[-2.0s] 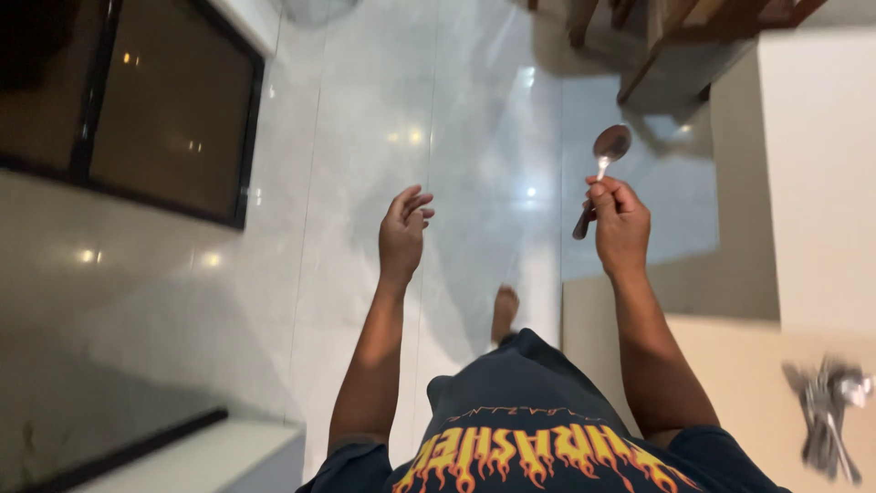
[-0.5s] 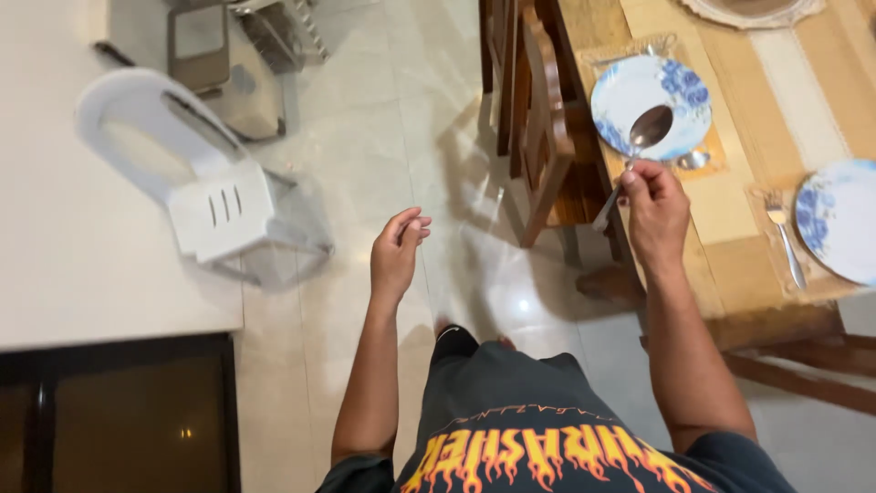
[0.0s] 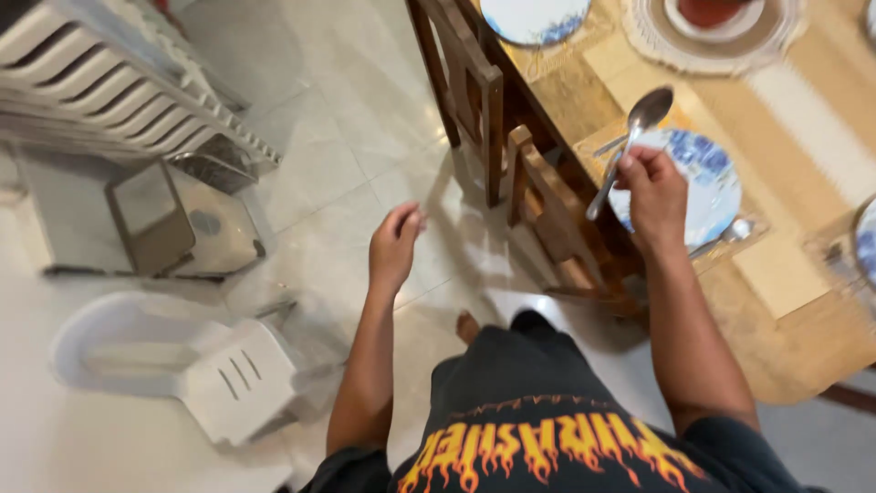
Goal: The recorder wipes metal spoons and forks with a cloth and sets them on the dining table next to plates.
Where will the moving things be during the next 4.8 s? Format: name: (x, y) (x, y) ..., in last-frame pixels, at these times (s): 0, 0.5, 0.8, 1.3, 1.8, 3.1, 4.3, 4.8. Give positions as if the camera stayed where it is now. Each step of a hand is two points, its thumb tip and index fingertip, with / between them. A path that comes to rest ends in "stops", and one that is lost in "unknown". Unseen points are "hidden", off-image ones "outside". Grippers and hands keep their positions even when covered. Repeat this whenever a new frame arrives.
metal spoon: (626, 148) (585, 40) (582, 11) (576, 35) (575, 25) outside hidden hidden
left hand: (412, 222)/(415, 214) (423, 10)/(430, 5) outside outside outside outside outside outside
right hand: (625, 165)/(622, 164) (586, 47)/(585, 48) (582, 22)/(582, 24) (571, 46)/(573, 51) (566, 36)/(577, 47) (611, 28)/(613, 34) outside outside

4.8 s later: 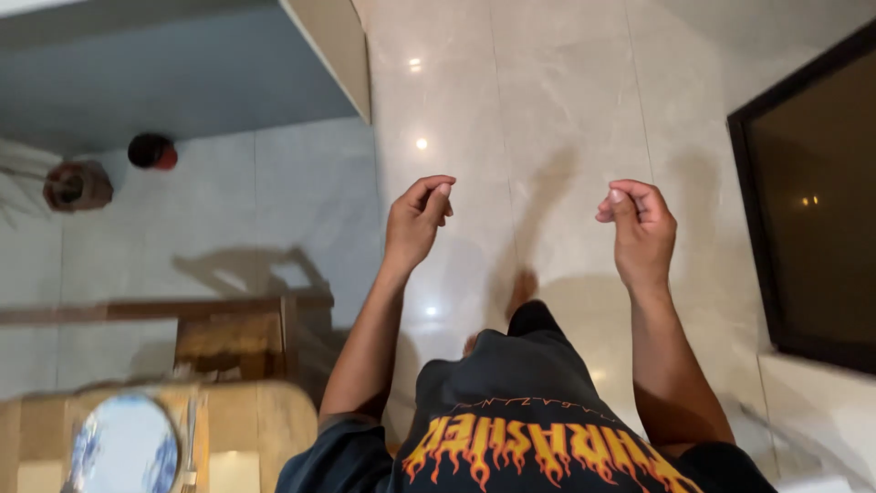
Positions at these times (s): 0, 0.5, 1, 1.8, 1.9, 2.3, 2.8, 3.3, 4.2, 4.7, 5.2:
left hand: (448, 189)/(454, 185) outside outside outside outside outside outside outside outside outside outside
right hand: (614, 194)/(611, 191) outside outside outside outside outside outside outside outside outside outside

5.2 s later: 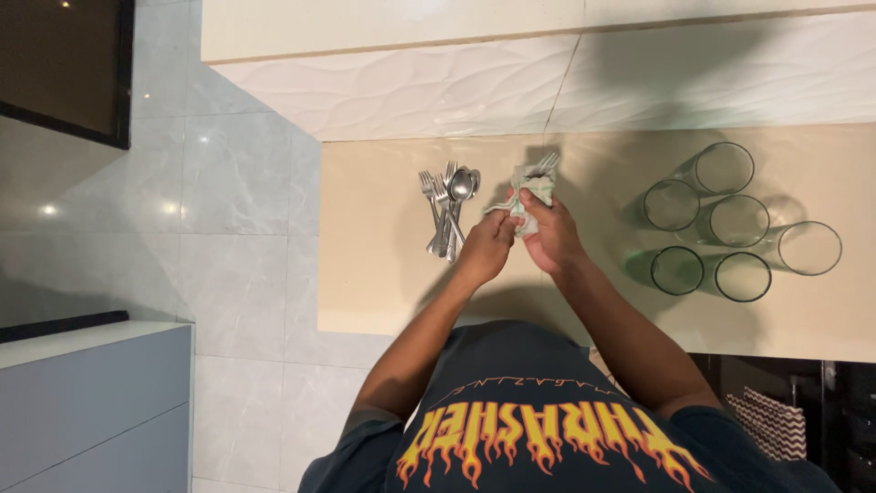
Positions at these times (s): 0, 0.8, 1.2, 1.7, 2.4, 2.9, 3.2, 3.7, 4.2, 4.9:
metal fork: (521, 201) (510, 196) (504, 213) (514, 206) (514, 192) (510, 191) (490, 213) (472, 192) (493, 202) (517, 215)
pale green cloth: (527, 196) (518, 198) (564, 161) (531, 186) (520, 190) (517, 198) (500, 217) (506, 243) (529, 196) (547, 172)
left hand: (514, 217)/(517, 223) (501, 221)/(512, 229) (497, 236)/(510, 243) (511, 228)/(516, 237) (503, 228)/(516, 238) (497, 247)/(503, 253) (482, 186)/(481, 197) (456, 161)/(465, 168) (488, 203)/(501, 212) (510, 226)/(520, 241)
right hand: (529, 192)/(521, 184) (514, 190)/(502, 183) (588, 134)/(560, 137) (520, 183)/(515, 172) (525, 175)/(509, 177) (508, 198)/(500, 203) (499, 201)/(487, 220) (496, 233)/(493, 245) (564, 169)/(514, 163) (539, 153)/(530, 157)

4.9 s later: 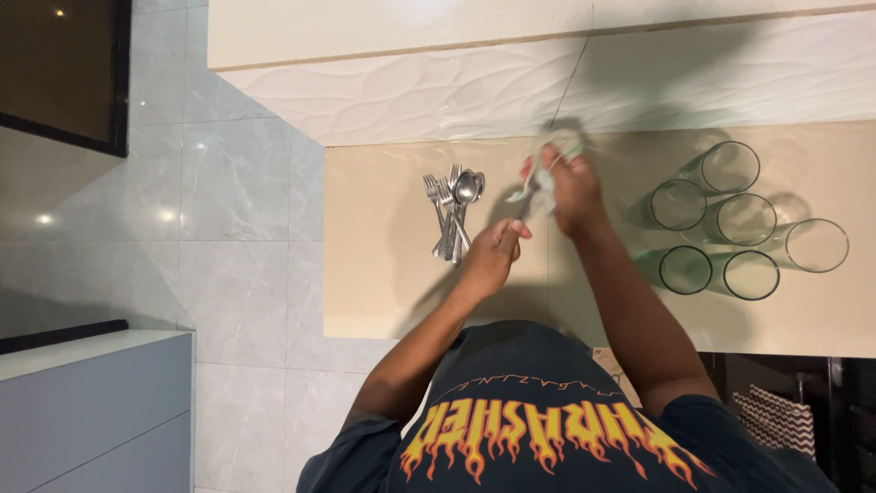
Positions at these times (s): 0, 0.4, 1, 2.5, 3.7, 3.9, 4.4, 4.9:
metal fork: (523, 212) (524, 190) (527, 205) (510, 214) (515, 222) (493, 201) (455, 168) (518, 197)
pale green cloth: (550, 170) (526, 189) (586, 153) (512, 230) (513, 209) (507, 227) (514, 237) (519, 190)
left hand: (516, 224)/(526, 239) (518, 217)/(529, 230) (515, 231)/(527, 242) (493, 189)/(496, 192) (493, 182)/(496, 188) (472, 169)/(477, 174) (475, 182)/(489, 183) (513, 223)/(518, 240)
right hand: (544, 150)/(534, 154) (536, 174)/(517, 175) (593, 138)/(574, 138) (525, 203)/(499, 227) (505, 189)/(495, 197) (503, 213)/(497, 222) (511, 225)/(507, 239) (516, 191)/(503, 191)

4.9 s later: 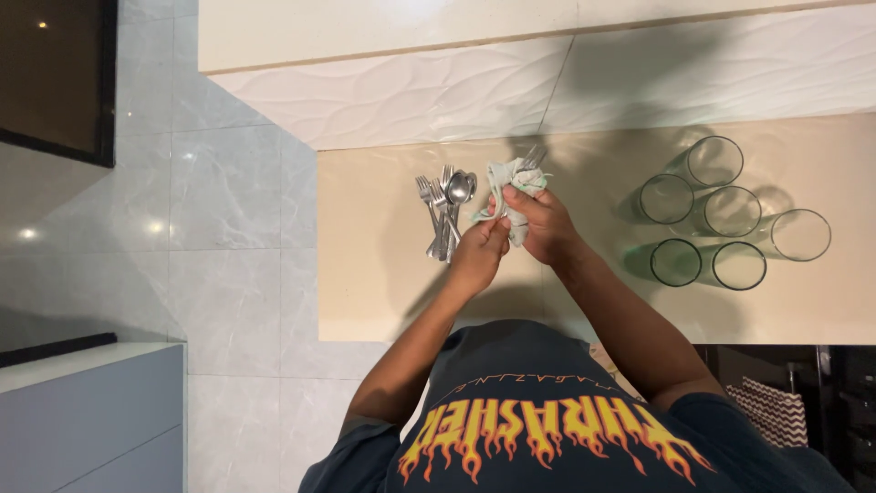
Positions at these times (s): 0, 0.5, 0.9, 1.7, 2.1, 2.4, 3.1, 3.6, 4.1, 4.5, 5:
metal fork: (512, 196) (508, 197) (499, 211) (505, 211) (498, 215) (506, 205) (516, 181) (494, 235) (473, 212) (434, 216) (406, 222)
pale green cloth: (513, 189) (509, 196) (547, 155) (518, 188) (540, 149) (518, 191) (518, 199) (503, 227) (499, 227) (507, 209) (493, 220)
left hand: (507, 222)/(513, 239) (502, 225)/(509, 237) (490, 226)/(501, 234) (501, 230)/(511, 240) (491, 231)/(504, 236) (494, 230)/(510, 231) (489, 231)/(496, 235) (490, 202)/(493, 202) (469, 200)/(479, 199) (435, 226)/(441, 211) (406, 237)/(409, 228)
right hand: (510, 190)/(497, 190) (513, 179)/(501, 184) (530, 151)/(526, 144) (523, 170)/(506, 172) (531, 153)/(527, 153) (540, 174)/(520, 163) (513, 189)/(502, 198) (497, 216)/(484, 223) (486, 231)/(477, 231) (497, 235)/(506, 219) (484, 234)/(490, 209)

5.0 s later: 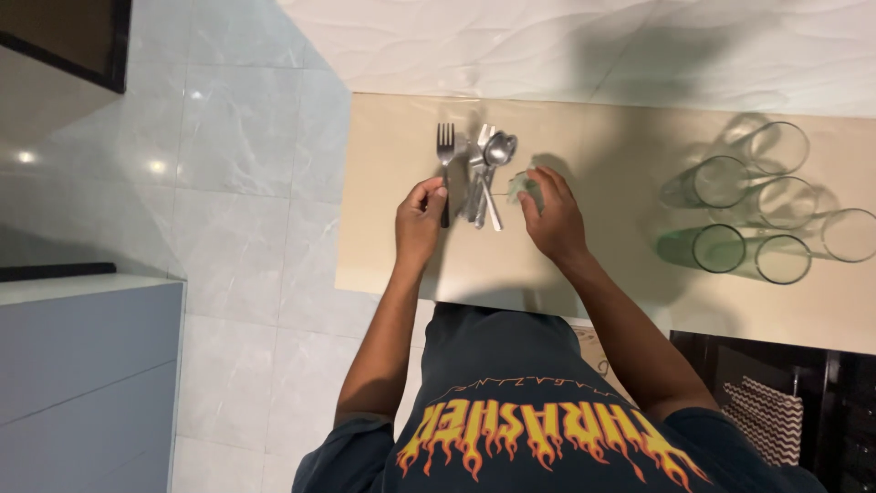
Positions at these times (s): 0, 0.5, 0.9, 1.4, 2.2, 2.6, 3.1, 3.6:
metal fork: (445, 175) (309, 171) (141, 149) (72, 15) outside outside outside outside
left hand: (443, 190)/(446, 182) (306, 183)/(312, 175) (139, 165)/(147, 156) (69, 30)/(82, 25) outside outside outside outside
right hand: (523, 197)/(533, 172) (362, 179)/(365, 162) (215, 141)/(221, 122) outside outside outside outside outside

